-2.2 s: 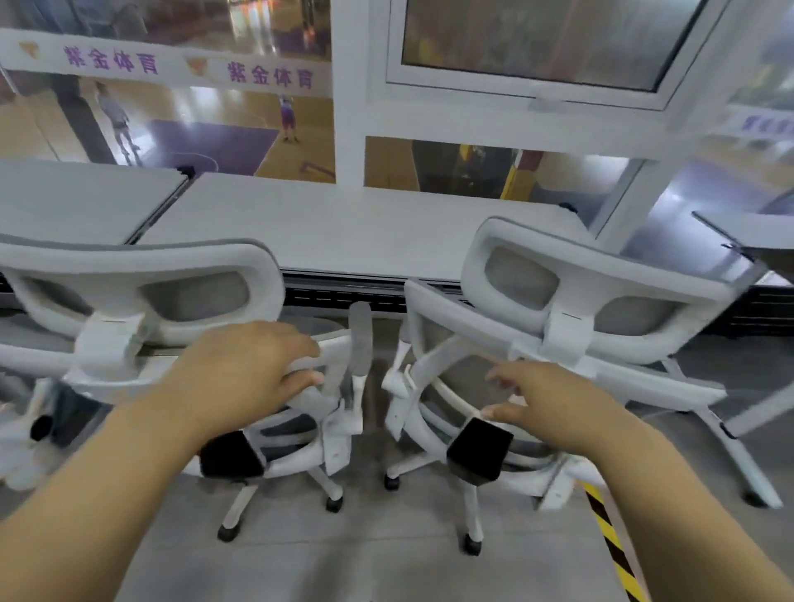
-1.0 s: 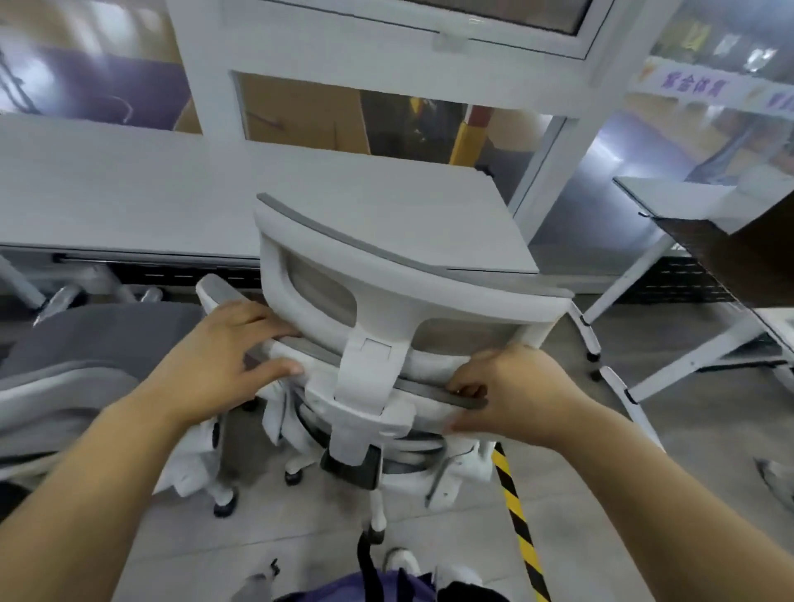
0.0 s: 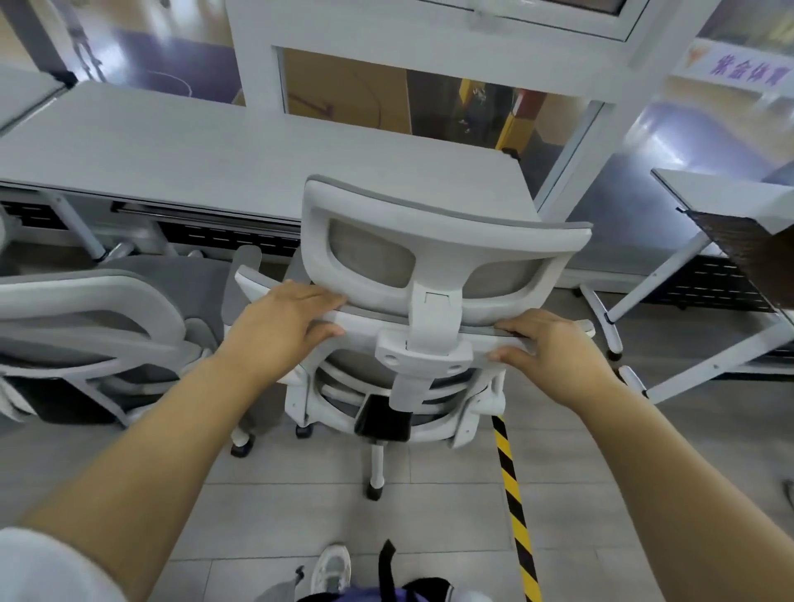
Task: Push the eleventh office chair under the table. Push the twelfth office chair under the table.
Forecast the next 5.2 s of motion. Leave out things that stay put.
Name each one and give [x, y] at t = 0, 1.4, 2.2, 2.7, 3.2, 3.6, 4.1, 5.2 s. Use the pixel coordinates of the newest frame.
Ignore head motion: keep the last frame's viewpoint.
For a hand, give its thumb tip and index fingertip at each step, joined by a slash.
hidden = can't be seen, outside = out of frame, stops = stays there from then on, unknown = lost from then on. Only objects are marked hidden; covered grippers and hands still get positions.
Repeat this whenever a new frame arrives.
white office chair with grey mesh: [403, 348] [423, 348] [416, 349] [410, 354] stops
left hand: [340, 326]/[344, 297] [379, 319]/[373, 291] [382, 334]/[376, 292] [408, 418]/[376, 398] outside unknown
right hand: [491, 349]/[493, 325] [525, 331]/[522, 310] [524, 340]/[519, 315] [542, 349]/[516, 322] outside outside unknown

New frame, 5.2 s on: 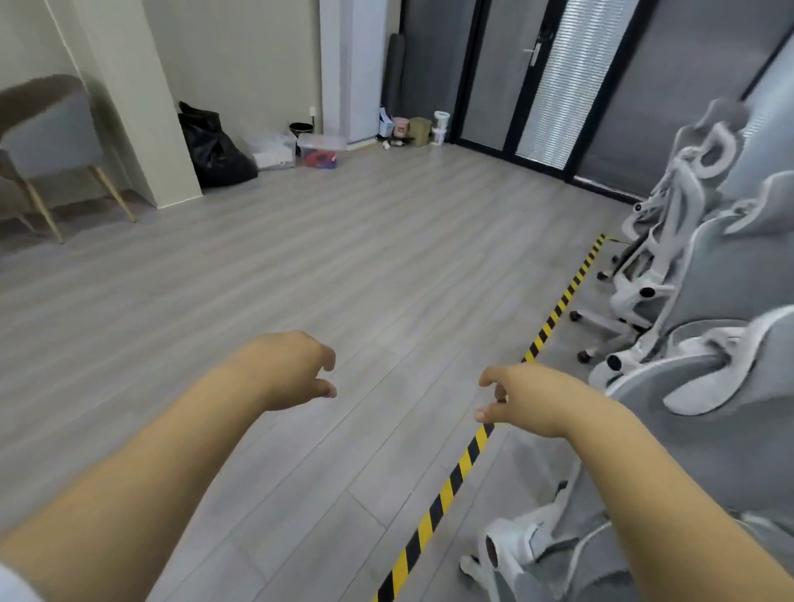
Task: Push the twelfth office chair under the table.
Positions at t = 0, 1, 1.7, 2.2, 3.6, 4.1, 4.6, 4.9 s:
white office chair with grey mesh: [682, 472] [682, 472] [681, 467] [659, 521] outside outside outside outside
left hand: [340, 388]/[333, 364] [609, 296]/[617, 296] [707, 339]/[770, 351] [686, 375]/[728, 386] outside outside outside outside
right hand: [471, 413]/[478, 381] [637, 313]/[663, 319] [667, 371]/[705, 383] [661, 452]/[706, 471] outside outside outside outside

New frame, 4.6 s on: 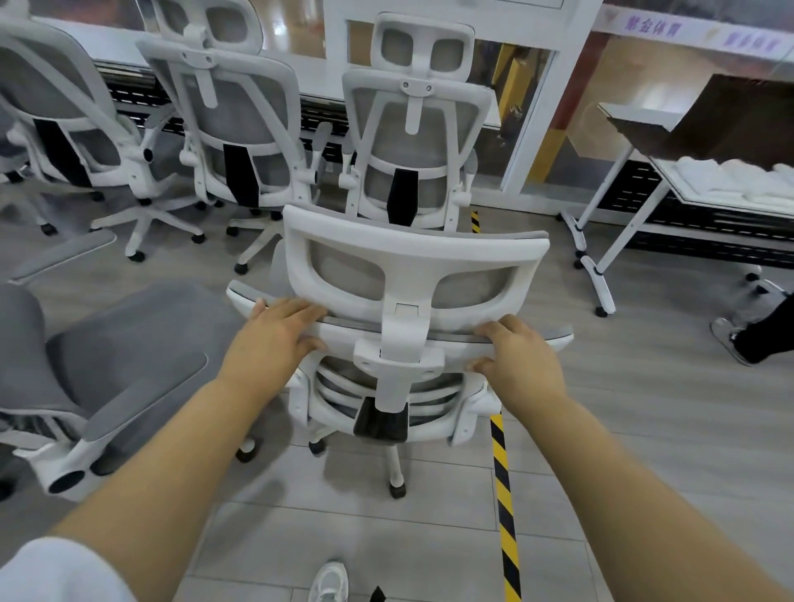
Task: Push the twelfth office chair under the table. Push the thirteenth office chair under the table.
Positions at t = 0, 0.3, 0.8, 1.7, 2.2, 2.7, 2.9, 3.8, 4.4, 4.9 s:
white office chair with grey mesh: [397, 360] [399, 365] [405, 370] [74, 369] stops
white office chair with grey mesh: [81, 379] [81, 379] [81, 379] [81, 379] [81, 379] [81, 379] [81, 379] [66, 339] [114, 371] [141, 350]
left hand: [319, 339]/[320, 308] [320, 346]/[324, 316] [331, 354]/[332, 322] [163, 500]/[159, 467] outside outside outside outside outside outside
right hand: [469, 357]/[477, 328] [473, 361]/[483, 333] [486, 369]/[492, 341] [374, 462]/[377, 399] outside outside outside outside outside outside

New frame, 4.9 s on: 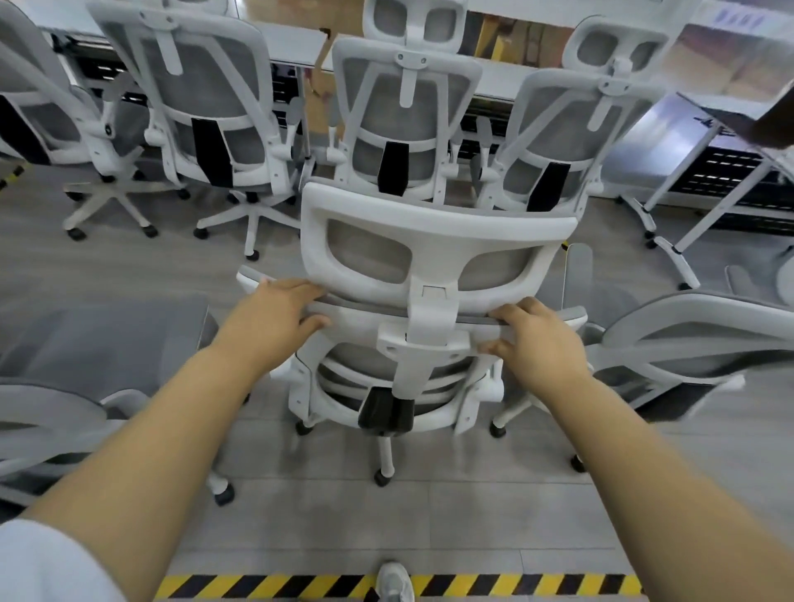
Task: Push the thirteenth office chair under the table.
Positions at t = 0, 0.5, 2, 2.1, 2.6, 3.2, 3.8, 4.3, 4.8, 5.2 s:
white office chair with grey mesh: [403, 348] [427, 326] [421, 331] [422, 330] [349, 333] stops
white office chair with grey mesh: [68, 410] [68, 410] [68, 410] [68, 410] [68, 410] [68, 410] outside outside outside outside
left hand: [325, 311]/[326, 287] [362, 302]/[356, 275] [362, 303]/[353, 272] [361, 308]/[349, 277] [237, 410]/[221, 367] outside outside outside outside outside
right hand: [480, 341]/[491, 314] [505, 310]/[512, 284] [503, 320]/[506, 288] [507, 322]/[508, 286] [428, 392]/[426, 333] outside outside outside outside outside

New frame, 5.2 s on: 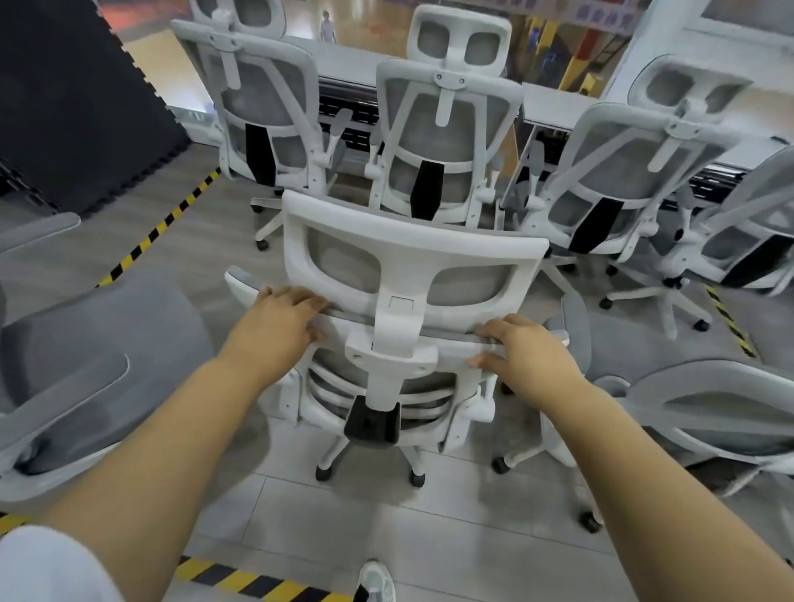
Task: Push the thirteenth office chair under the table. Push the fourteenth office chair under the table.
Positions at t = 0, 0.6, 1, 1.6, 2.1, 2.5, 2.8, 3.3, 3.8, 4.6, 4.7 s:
white office chair with grey mesh: [387, 354] [420, 324] [416, 338] [429, 342] [430, 344] [341, 347] stops
white office chair with grey mesh: [62, 385] [62, 385] [62, 385] [62, 385] [62, 385] [62, 385] [62, 385] [62, 385] [62, 385] outside outside
left hand: [319, 324]/[326, 293] [363, 291]/[368, 265] [356, 304]/[362, 278] [373, 317]/[379, 290] [381, 310]/[383, 274] [194, 416]/[198, 385] outside outside outside outside outside
right hand: [469, 354]/[473, 324] [503, 314]/[506, 291] [502, 330]/[505, 308] [522, 340]/[522, 313] [525, 335]/[522, 302] [422, 417]/[434, 372] [204, 574]/[238, 496] outside outside outside outside

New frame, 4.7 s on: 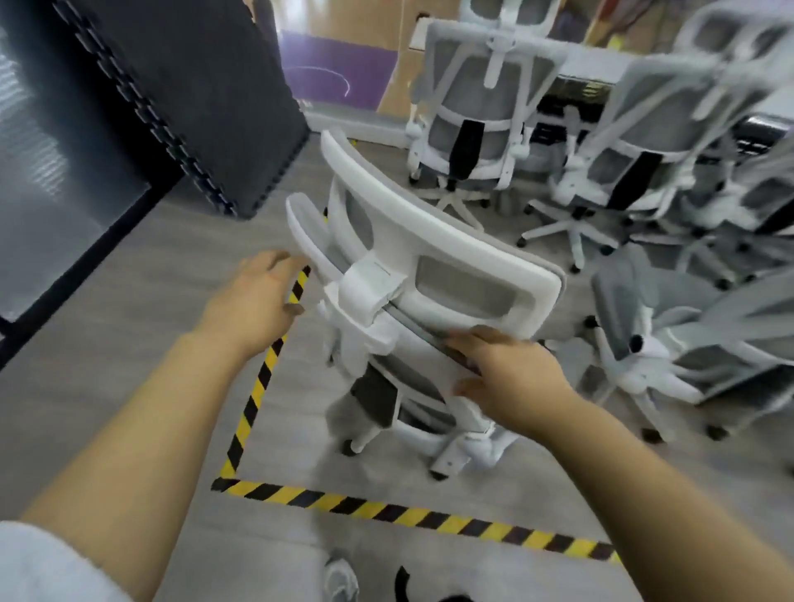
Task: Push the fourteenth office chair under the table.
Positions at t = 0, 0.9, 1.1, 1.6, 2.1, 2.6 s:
white office chair with grey mesh: [403, 341] [463, 323] [471, 307] [481, 288] [493, 285] [490, 285]
left hand: [300, 300]/[306, 254] [445, 271]/[443, 239] [461, 255]/[454, 227] [480, 228]/[472, 207] [505, 225]/[499, 204] [508, 226]/[502, 206]
right hand: [455, 375]/[437, 327] [584, 326]/[577, 295] [597, 303]/[592, 276] [605, 258]/[604, 235] [626, 248]/[624, 231] [624, 253]/[624, 234]

